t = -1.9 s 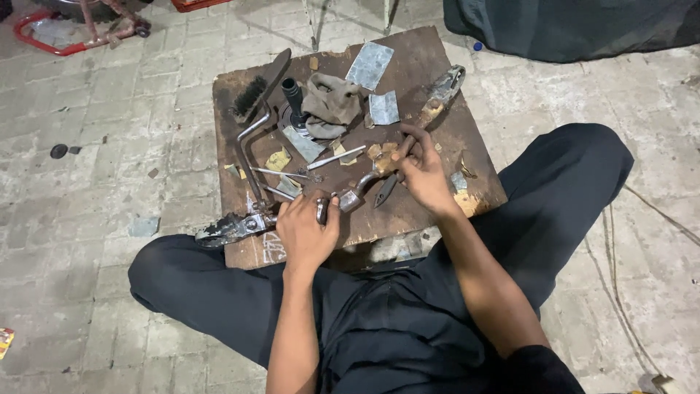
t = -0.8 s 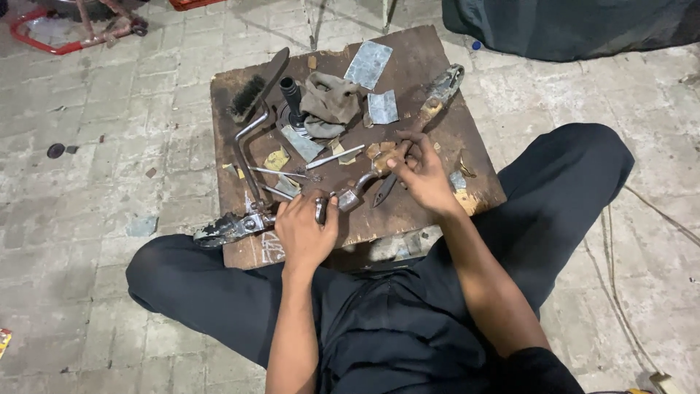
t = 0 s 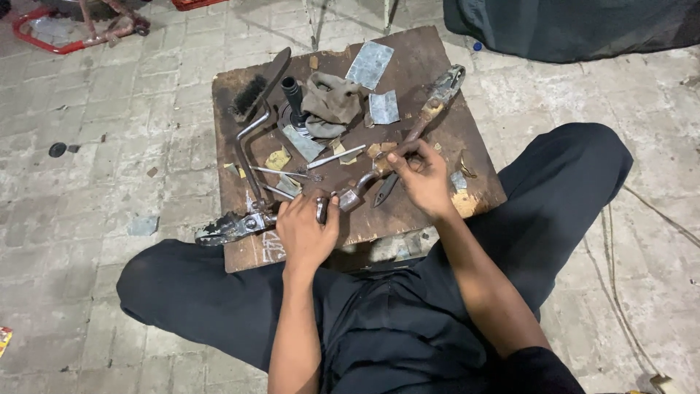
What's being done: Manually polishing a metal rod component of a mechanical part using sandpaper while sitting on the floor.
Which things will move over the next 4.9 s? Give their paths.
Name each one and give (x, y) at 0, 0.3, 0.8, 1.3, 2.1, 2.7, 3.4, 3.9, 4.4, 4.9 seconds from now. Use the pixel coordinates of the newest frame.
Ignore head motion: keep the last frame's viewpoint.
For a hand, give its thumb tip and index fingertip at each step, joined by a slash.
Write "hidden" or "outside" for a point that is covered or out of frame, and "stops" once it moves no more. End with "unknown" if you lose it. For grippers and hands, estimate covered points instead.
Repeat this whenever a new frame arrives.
small flat grey strip (blade or folded sandpaper): hidden hidden hidden hidden hidden (428, 197) (435, 202) (435, 212) (430, 188) (424, 159)
right hand: (395, 156)/(400, 156) (391, 160)/(396, 158) (390, 164)/(408, 131) (414, 152)/(422, 132) (422, 168)/(422, 149) (421, 165)/(423, 154) (433, 215)/(441, 197) (440, 237)/(440, 228) (434, 200)/(435, 186) (409, 158)/(415, 148)

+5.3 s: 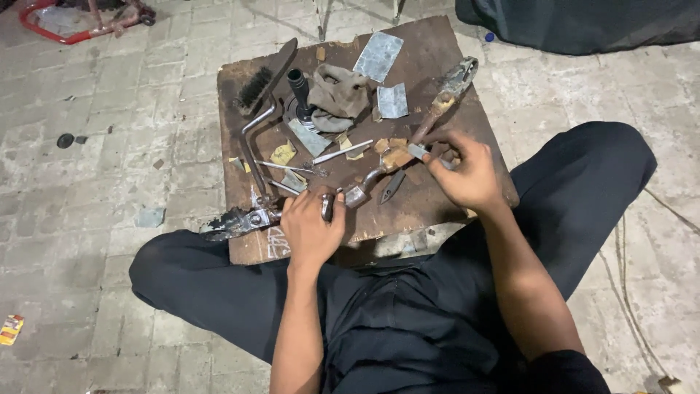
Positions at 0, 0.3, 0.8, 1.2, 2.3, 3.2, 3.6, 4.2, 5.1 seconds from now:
small flat grey strip (blade or folded sandpaper): (427, 155) (428, 155) (428, 157) (432, 155) (421, 164) (416, 169) (415, 164) (435, 149) (418, 175)
right hand: (425, 159)/(424, 144) (423, 159)/(419, 147) (425, 157)/(421, 148) (433, 151)/(428, 142) (419, 167)/(410, 155) (415, 170)/(409, 160) (406, 159)/(404, 160) (432, 140)/(427, 141) (413, 173)/(414, 172)

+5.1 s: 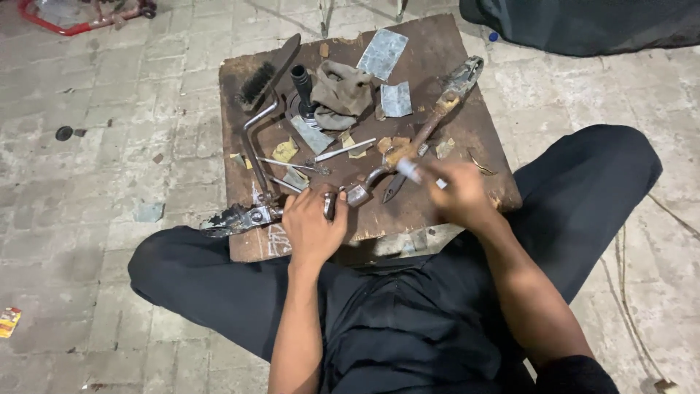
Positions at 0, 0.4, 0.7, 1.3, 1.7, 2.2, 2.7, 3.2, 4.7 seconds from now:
small flat grey strip (blade or folded sandpaper): (420, 175) (428, 157) (423, 166) (427, 162) (431, 161) (433, 157) (425, 164) (432, 161) (441, 145)
right hand: (415, 174)/(416, 173) (421, 155)/(419, 157) (414, 163)/(414, 165) (420, 160)/(420, 161) (428, 158)/(423, 157) (432, 152)/(428, 149) (418, 161)/(422, 166) (430, 162)/(430, 157) (433, 147)/(442, 155)

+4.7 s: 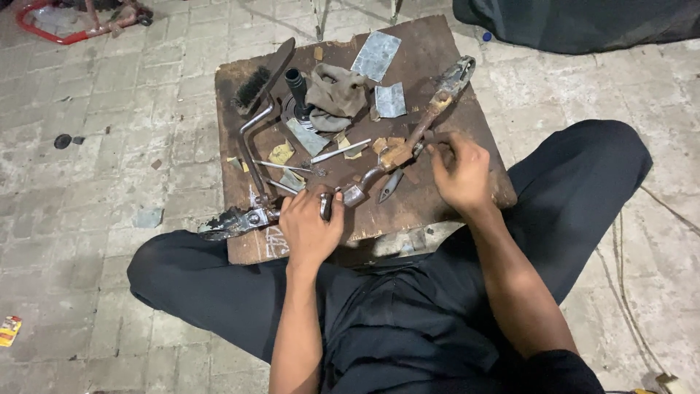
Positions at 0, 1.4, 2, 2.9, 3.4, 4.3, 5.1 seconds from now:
small flat grey strip (blade or folded sandpaper): (435, 143) (426, 152) (423, 153) (407, 166) (407, 164) (399, 182) (411, 175)
right hand: (428, 146)/(437, 153) (421, 151)/(423, 156) (418, 152)/(416, 151) (404, 163)/(407, 149) (404, 163)/(406, 148) (415, 171)/(403, 168) (414, 165)/(407, 163)

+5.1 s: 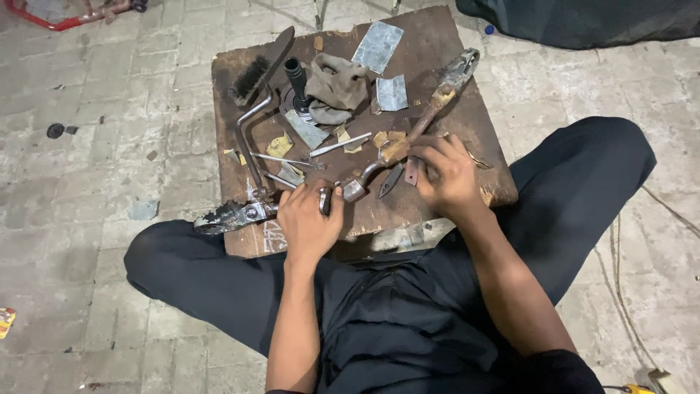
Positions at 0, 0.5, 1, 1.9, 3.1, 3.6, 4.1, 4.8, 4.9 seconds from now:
small flat grey strip (blade or folded sandpaper): (412, 170) (400, 173) (419, 169) (436, 155) (424, 173) (421, 177) stops
right hand: (416, 159)/(408, 158) (402, 170)/(396, 157) (411, 166)/(403, 162) (427, 156)/(423, 152) (427, 155)/(426, 166) (423, 156)/(420, 169) (417, 166)/(420, 174) (422, 159)/(425, 171) (417, 167)/(419, 174)

